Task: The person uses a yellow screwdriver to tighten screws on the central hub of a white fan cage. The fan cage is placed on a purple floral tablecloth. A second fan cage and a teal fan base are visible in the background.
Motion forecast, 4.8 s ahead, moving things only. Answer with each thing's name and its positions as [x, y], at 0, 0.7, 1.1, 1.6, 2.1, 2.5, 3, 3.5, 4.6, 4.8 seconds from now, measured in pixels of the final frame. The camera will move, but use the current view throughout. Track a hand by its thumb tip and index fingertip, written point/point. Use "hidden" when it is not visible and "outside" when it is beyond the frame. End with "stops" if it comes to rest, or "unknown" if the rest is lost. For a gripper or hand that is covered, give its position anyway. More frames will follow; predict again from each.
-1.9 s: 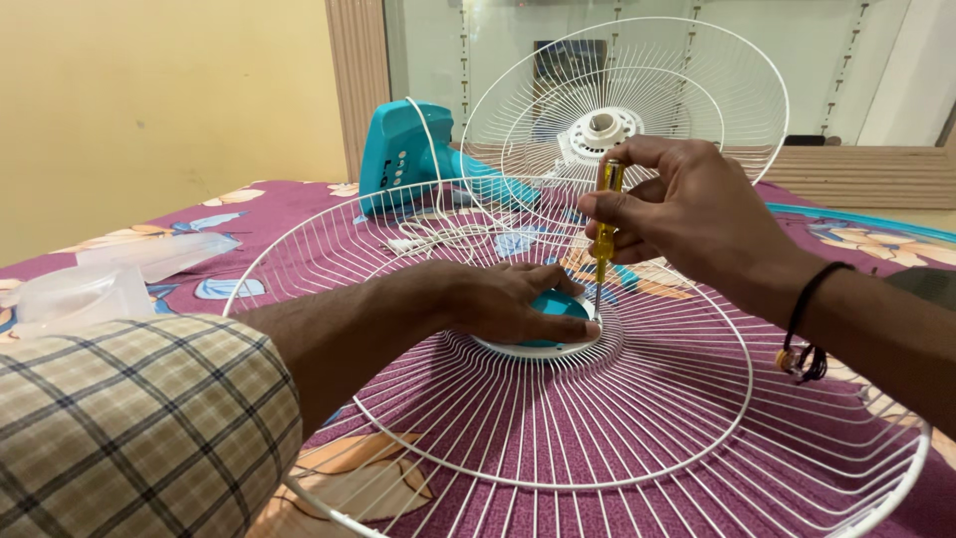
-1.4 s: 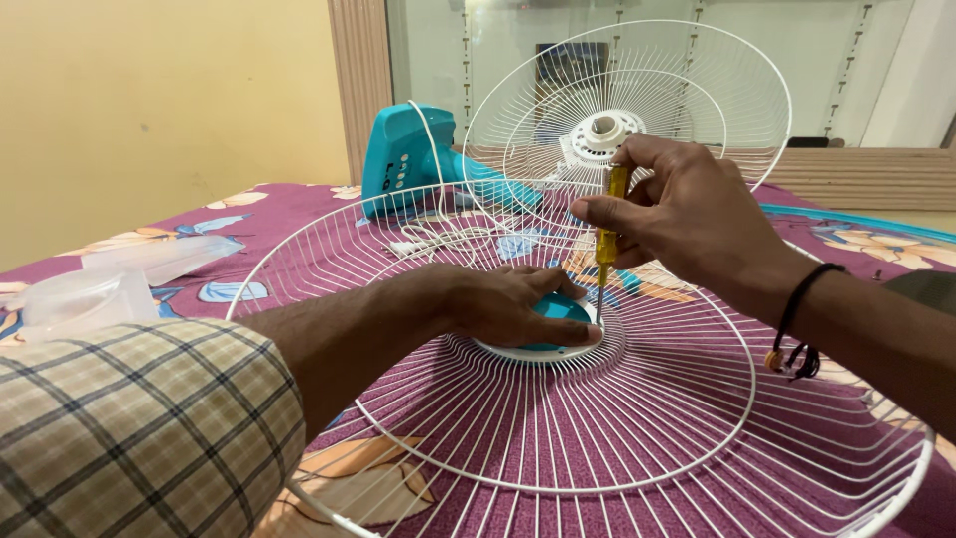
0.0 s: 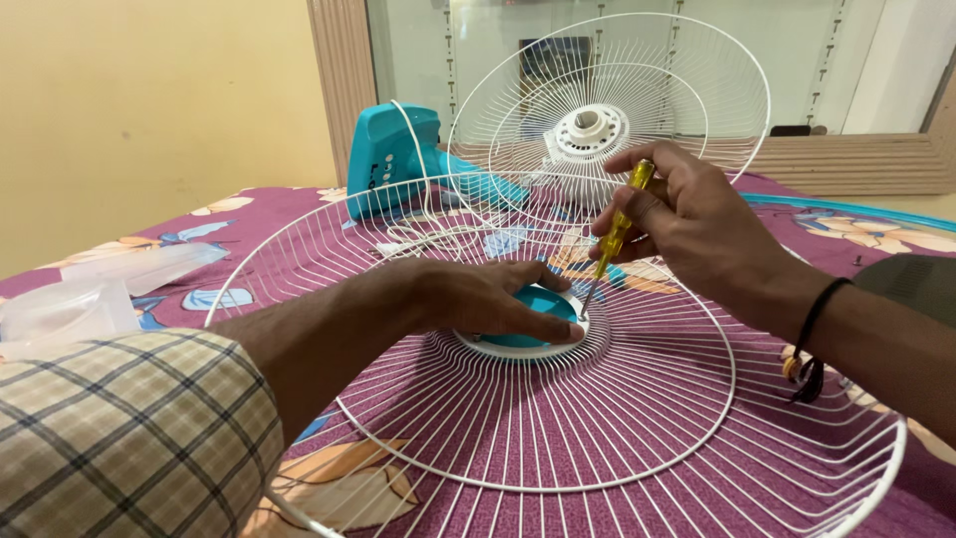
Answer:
yellow screwdriver: [618, 232] [595, 234] [588, 239] [594, 234] [591, 231] [582, 225] [583, 220] [599, 232] [624, 225] [619, 230]
left hand: [577, 339]/[563, 293] [575, 337]/[561, 293] [576, 335]/[558, 295] [577, 337]/[558, 295] [576, 340]/[557, 294] [574, 339]/[556, 295] [574, 336]/[556, 296] [577, 337]/[556, 295] [568, 335]/[539, 287] [568, 338]/[538, 291]
right hand: [624, 192]/[607, 175] [585, 198]/[582, 199] [559, 200]/[580, 204] [568, 207]/[582, 178] [577, 229]/[565, 191] [555, 232]/[560, 191] [555, 228]/[571, 192] [567, 230]/[598, 188] [599, 222]/[622, 167] [594, 227]/[613, 167]

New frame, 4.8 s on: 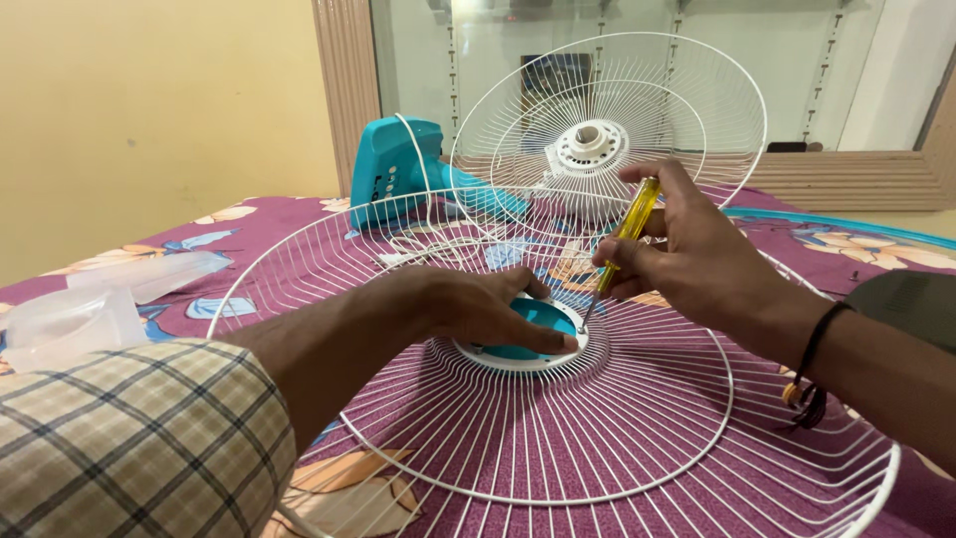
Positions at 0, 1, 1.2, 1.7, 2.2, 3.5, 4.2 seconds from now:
yellow screwdriver: [623, 242] [587, 237] [584, 236] [590, 239] [614, 219] [658, 193] [628, 181]
white fan cage with teal hub: [530, 339] [533, 335] [535, 333] [531, 335] [528, 330] [541, 323] [542, 317]
left hand: [571, 348]/[541, 301] [574, 347]/[538, 296] [574, 344]/[538, 295] [576, 347]/[539, 295] [550, 336]/[540, 289] [511, 290]/[532, 262] [492, 362]/[504, 324]
right hand: [598, 239]/[617, 181] [562, 236]/[569, 203] [562, 236]/[576, 202] [558, 243]/[595, 212] [587, 218]/[618, 201] [647, 190]/[653, 184] [619, 175]/[630, 113]

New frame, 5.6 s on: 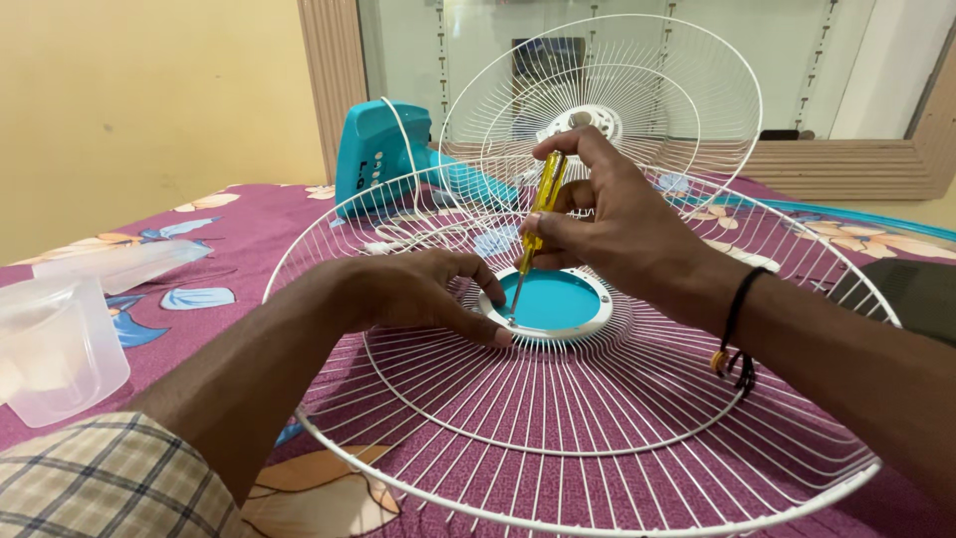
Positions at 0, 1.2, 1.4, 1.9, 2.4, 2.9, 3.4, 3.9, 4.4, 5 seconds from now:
yellow screwdriver: [538, 224] [532, 232] [530, 233] [524, 233] [543, 219] [541, 224] [539, 230] [527, 231] [518, 232] [555, 195]
right hand: [532, 221]/[538, 162] [524, 236]/[526, 167] [524, 234]/[521, 170] [509, 230]/[521, 171] [515, 210]/[549, 170] [531, 215]/[529, 162] [523, 225]/[530, 176] [497, 238]/[513, 189] [503, 231]/[495, 189] [540, 182]/[552, 173]

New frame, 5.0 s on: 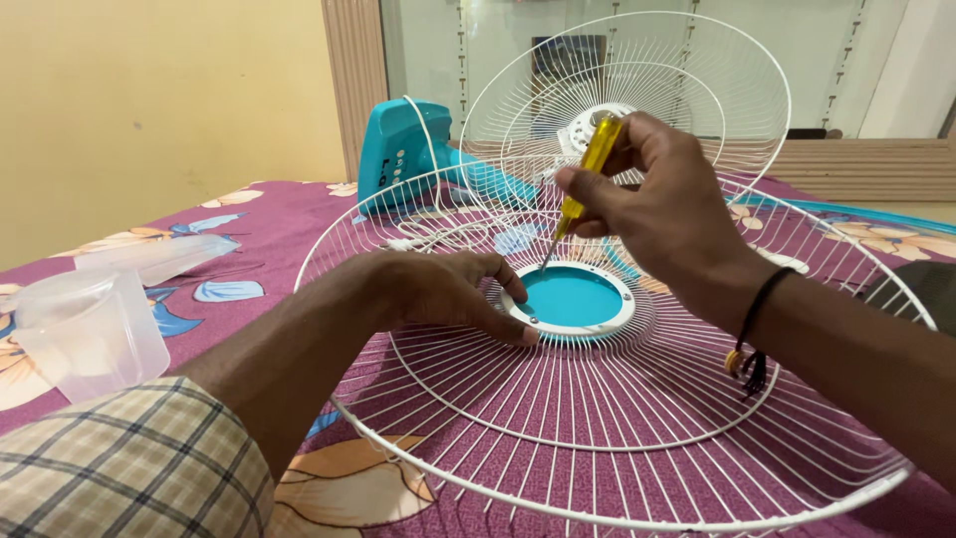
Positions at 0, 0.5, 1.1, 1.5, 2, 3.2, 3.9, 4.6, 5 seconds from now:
yellow screwdriver: [581, 187] [561, 214] [555, 220] [553, 221] [560, 224] [554, 222] [551, 223] [535, 226] [547, 226]
left hand: [545, 345]/[520, 307] [532, 340]/[500, 245] [521, 342]/[492, 237] [506, 301]/[494, 240] [482, 298]/[490, 247] [463, 278]/[491, 236] [461, 251]/[483, 230] [461, 231]/[477, 225] [461, 229]/[475, 219]
right hand: [567, 173]/[578, 164] [567, 196]/[555, 146] [555, 206]/[549, 160] [541, 214]/[536, 150] [541, 208]/[565, 174] [561, 211]/[537, 145] [553, 216]/[532, 155] [511, 223]/[525, 185] [518, 215]/[559, 191]

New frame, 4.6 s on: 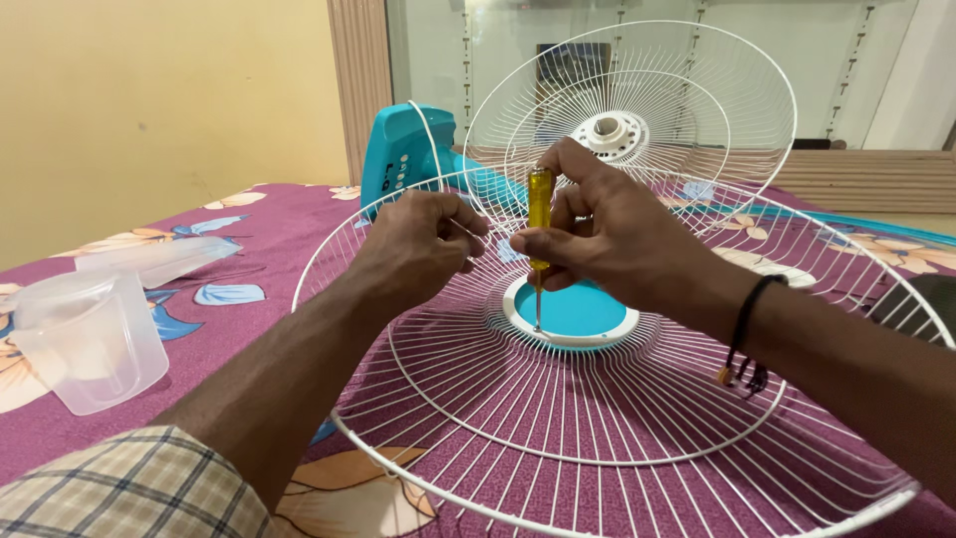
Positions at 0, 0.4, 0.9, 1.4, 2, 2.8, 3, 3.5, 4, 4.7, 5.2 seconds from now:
yellow screwdriver: [539, 239] [551, 239] [617, 178] [575, 221] [565, 237] [547, 238] [541, 238] [549, 242] [601, 189] [579, 239] [579, 240]
right hand: [516, 236]/[529, 198] [522, 228]/[563, 205] [606, 161]/[628, 140] [582, 216]/[558, 143] [572, 228]/[545, 159] [548, 231]/[519, 184] [527, 233]/[517, 190] [524, 233]/[559, 195] [597, 178]/[601, 133] [575, 227]/[559, 180] [570, 227]/[552, 181]

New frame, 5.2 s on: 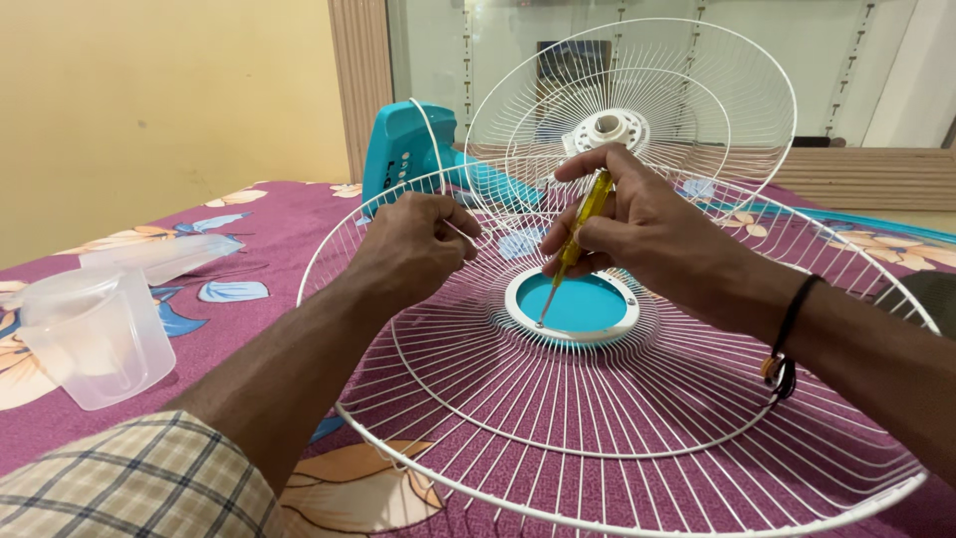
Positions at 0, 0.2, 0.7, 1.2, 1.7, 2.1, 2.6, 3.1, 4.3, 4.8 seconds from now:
yellow screwdriver: [580, 236] [577, 238] [557, 233] [549, 233] [537, 236] [572, 223] [608, 202] [585, 238] [575, 240] [574, 239]
right hand: [571, 224]/[553, 178] [572, 224]/[556, 191] [545, 229]/[525, 189] [539, 220]/[532, 202] [517, 239]/[533, 195] [559, 215]/[577, 195] [612, 178]/[619, 148] [574, 225]/[575, 195] [567, 228]/[556, 191] [548, 225]/[565, 198]

